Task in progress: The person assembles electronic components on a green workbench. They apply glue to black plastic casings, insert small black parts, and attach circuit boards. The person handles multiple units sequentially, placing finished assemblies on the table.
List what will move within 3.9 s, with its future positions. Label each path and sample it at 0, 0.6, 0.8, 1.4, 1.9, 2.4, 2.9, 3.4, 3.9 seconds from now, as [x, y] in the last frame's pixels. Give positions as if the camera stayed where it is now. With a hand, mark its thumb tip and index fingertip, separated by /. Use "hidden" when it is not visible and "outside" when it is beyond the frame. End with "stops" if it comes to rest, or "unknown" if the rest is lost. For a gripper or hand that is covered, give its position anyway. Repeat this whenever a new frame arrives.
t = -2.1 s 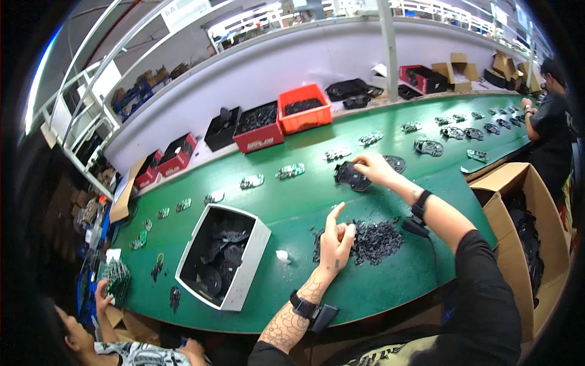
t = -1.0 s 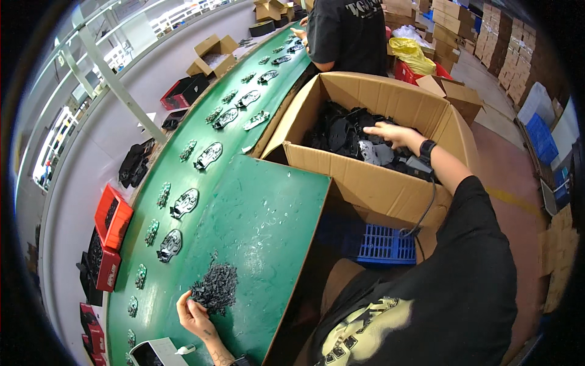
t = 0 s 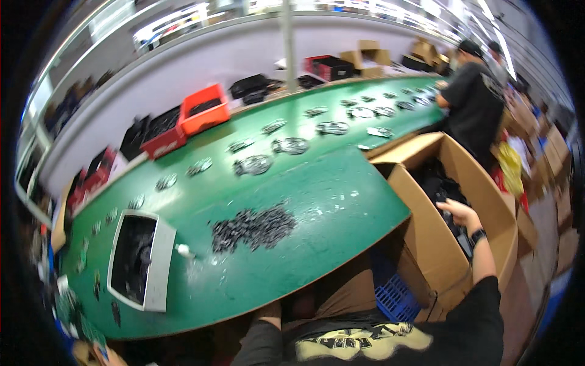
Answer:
left hand: [299, 302]/[296, 299] [278, 297]/[273, 291] [279, 289]/[273, 283] [285, 284]/[279, 276] [285, 285]/[279, 277] [284, 285]/[278, 277] [285, 287]/[278, 278] stops
right hand: [438, 205]/[447, 201] [432, 218]/[434, 202] [429, 214]/[432, 199] [431, 222]/[436, 200] [434, 219]/[449, 207] [433, 217]/[438, 197] [441, 217]/[441, 201] [473, 201]/[472, 193] [483, 184]/[479, 174]

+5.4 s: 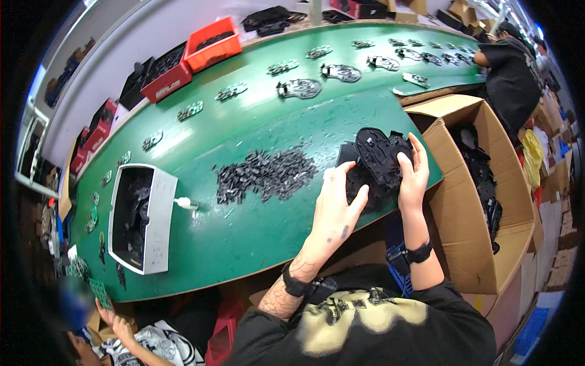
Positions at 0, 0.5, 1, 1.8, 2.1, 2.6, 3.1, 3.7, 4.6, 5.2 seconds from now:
black plastic mouse casing: hidden [368, 183] [273, 226] [214, 257] stops
black plastic mouse casing: hidden hidden [378, 171] [302, 239] [278, 243] [248, 254] stops
black plastic mouse casing: hidden hidden hidden [376, 178] [407, 177] [294, 226] [278, 231] stops
black plastic mouse casing: hidden hidden hidden [378, 182] [413, 183] [319, 225] [351, 225] [332, 234] [320, 219] [320, 219]
black plastic mouse casing: [349, 160] [342, 163] [342, 163] [342, 163] [342, 163] [342, 163] [342, 163] [331, 163] [355, 188] [355, 188]
black plastic mouse casing: hidden hidden [387, 153] [387, 153] [387, 153] [387, 153] [387, 153] [387, 153] [385, 157] [392, 168]
small white glue bottle: [186, 203] [186, 203] [186, 203] [186, 203] [186, 203] [186, 203] [186, 203] [186, 203] [186, 203] [248, 242]
left hand: [363, 189]/[350, 163] [373, 198]/[356, 172] [254, 227]/[240, 198] [313, 277]/[315, 258] [291, 272]/[290, 259] [300, 268]/[303, 243] [295, 257]/[288, 245] [333, 254]/[338, 224] [205, 230]/[180, 216] [259, 249]/[247, 238]
right hand: [400, 155]/[409, 137] [386, 161]/[396, 147] [415, 177]/[419, 144] [382, 205]/[375, 179] [419, 189]/[424, 178] [320, 211]/[312, 185] [372, 225]/[367, 220] [347, 184]/[352, 159] [383, 177]/[387, 155] [327, 206]/[309, 205]

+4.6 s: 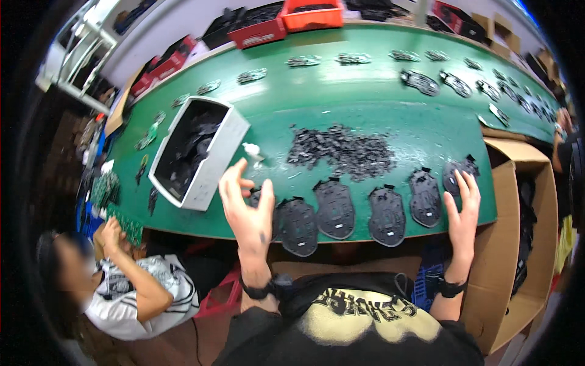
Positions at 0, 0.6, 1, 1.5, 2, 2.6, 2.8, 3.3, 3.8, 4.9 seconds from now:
black plastic mouse casing: [459, 177] [462, 190] stops
small white glue bottle: [253, 151] [312, 212] [302, 238] [290, 231] [285, 233] [331, 250] [330, 253] [329, 254] [369, 244] [366, 243]
left hand: [266, 185]/[244, 163] [321, 223]/[313, 207] [293, 257]/[283, 238] [278, 247]/[276, 242] [279, 250]/[279, 244] [309, 261]/[316, 269] [309, 253]/[321, 260] [310, 255]/[321, 257] [342, 270]/[355, 277] [347, 237]/[356, 259]
right hand: [449, 195]/[459, 175] [401, 203]/[380, 196] [310, 223]/[301, 230] [285, 238]/[290, 222] [281, 242]/[283, 225] [325, 258]/[332, 241] [324, 260]/[327, 244] [324, 262]/[326, 246] [360, 249]/[370, 235] [356, 245]/[366, 234]

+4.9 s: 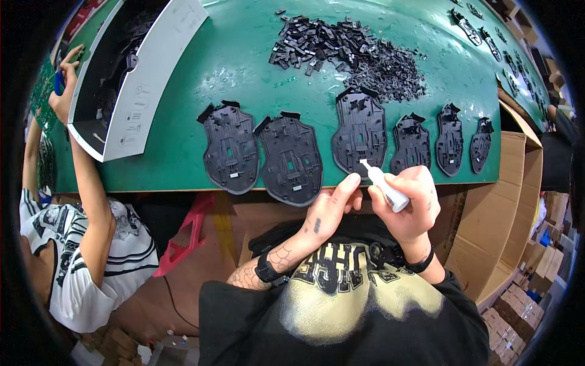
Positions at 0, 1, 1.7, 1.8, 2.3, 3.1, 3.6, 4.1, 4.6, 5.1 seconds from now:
small white glue bottle: [387, 188] [437, 204] [428, 208] [432, 204] [429, 204] [461, 185] [464, 186] [461, 177] [486, 182] [484, 182]
left hand: [353, 172]/[358, 202] [395, 189]/[394, 212] [402, 189]/[401, 213] [402, 189]/[399, 215] [402, 190]/[398, 216] [436, 176]/[441, 185] [438, 173]/[438, 189] [435, 174]/[436, 185] stops
right hand: [369, 186]/[390, 175] [425, 200]/[444, 192] [415, 201]/[434, 193] [418, 199]/[436, 192] [419, 198]/[437, 191] [450, 179]/[467, 175] [454, 180]/[469, 177] [456, 181]/[470, 178] [482, 175]/[489, 176] [478, 174]/[487, 176]

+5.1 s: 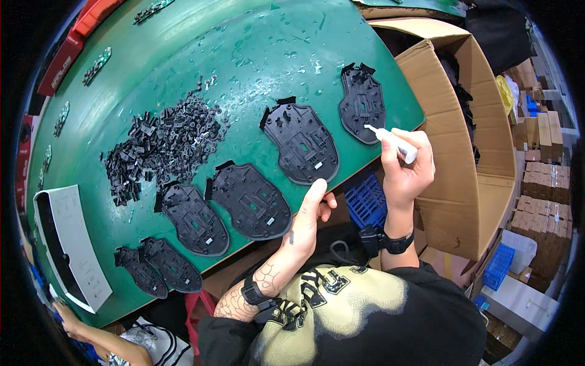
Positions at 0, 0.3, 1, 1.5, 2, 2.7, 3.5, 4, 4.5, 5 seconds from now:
black plastic mouse casing: [143, 272] [143, 272] [143, 272] [143, 272] [143, 272] [143, 272] [143, 272] [143, 272] [142, 270] [144, 287]
small white glue bottle: [396, 144] [393, 146] [397, 141] [390, 142] [389, 140] [204, 311] [91, 249] stops
small black plastic part: hidden hidden hidden hidden hidden hidden hidden [215, 82] [202, 167] [207, 281]
left hand: [317, 180]/[331, 185] [316, 181]/[327, 179] [316, 183]/[327, 181] [315, 182]/[326, 180] [314, 181]/[324, 179] [255, 290]/[221, 251] [114, 231]/[102, 223] [133, 246]/[114, 241] [143, 249]/[122, 239] [142, 261]/[127, 244]
right hand: [383, 138]/[396, 134] [380, 140]/[393, 136] [386, 136]/[396, 131] [378, 137]/[390, 132] [376, 135]/[389, 129] [263, 277]/[257, 241] [228, 78]/[224, 72] [227, 82]/[230, 81] [218, 169]/[214, 163] [217, 278]/[207, 275]

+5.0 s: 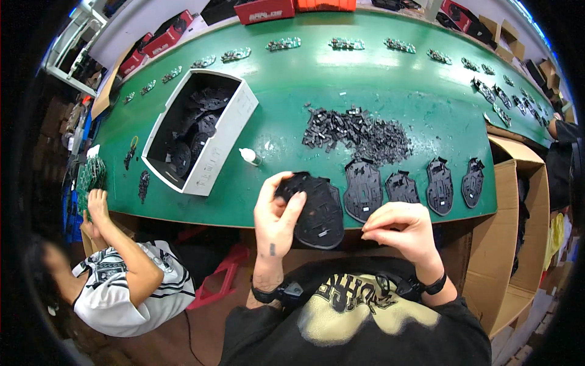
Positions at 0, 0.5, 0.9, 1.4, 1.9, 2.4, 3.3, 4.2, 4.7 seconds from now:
black plastic mouse casing: [313, 210] [335, 214] [342, 217] [343, 210] [325, 213] [329, 207] [364, 182] [465, 95] [463, 86]
small black plastic part: hidden hidden hidden hidden [382, 124] [387, 120] [387, 168] hidden hidden
left hand: [303, 195]/[293, 175] [332, 198]/[323, 169] [338, 204]/[331, 174] [336, 195]/[327, 169] [318, 199]/[308, 178] [321, 191]/[311, 169] [353, 170]/[338, 146] [317, 193]/[302, 170] [317, 193]/[303, 178]
right hand: [371, 235]/[369, 229] [372, 233]/[370, 226] [370, 235]/[367, 228] [372, 187]/[373, 168] [387, 126]/[386, 121] [391, 122]/[390, 116] [393, 175]/[390, 168] [467, 89]/[470, 91] [444, 69]/[444, 61]

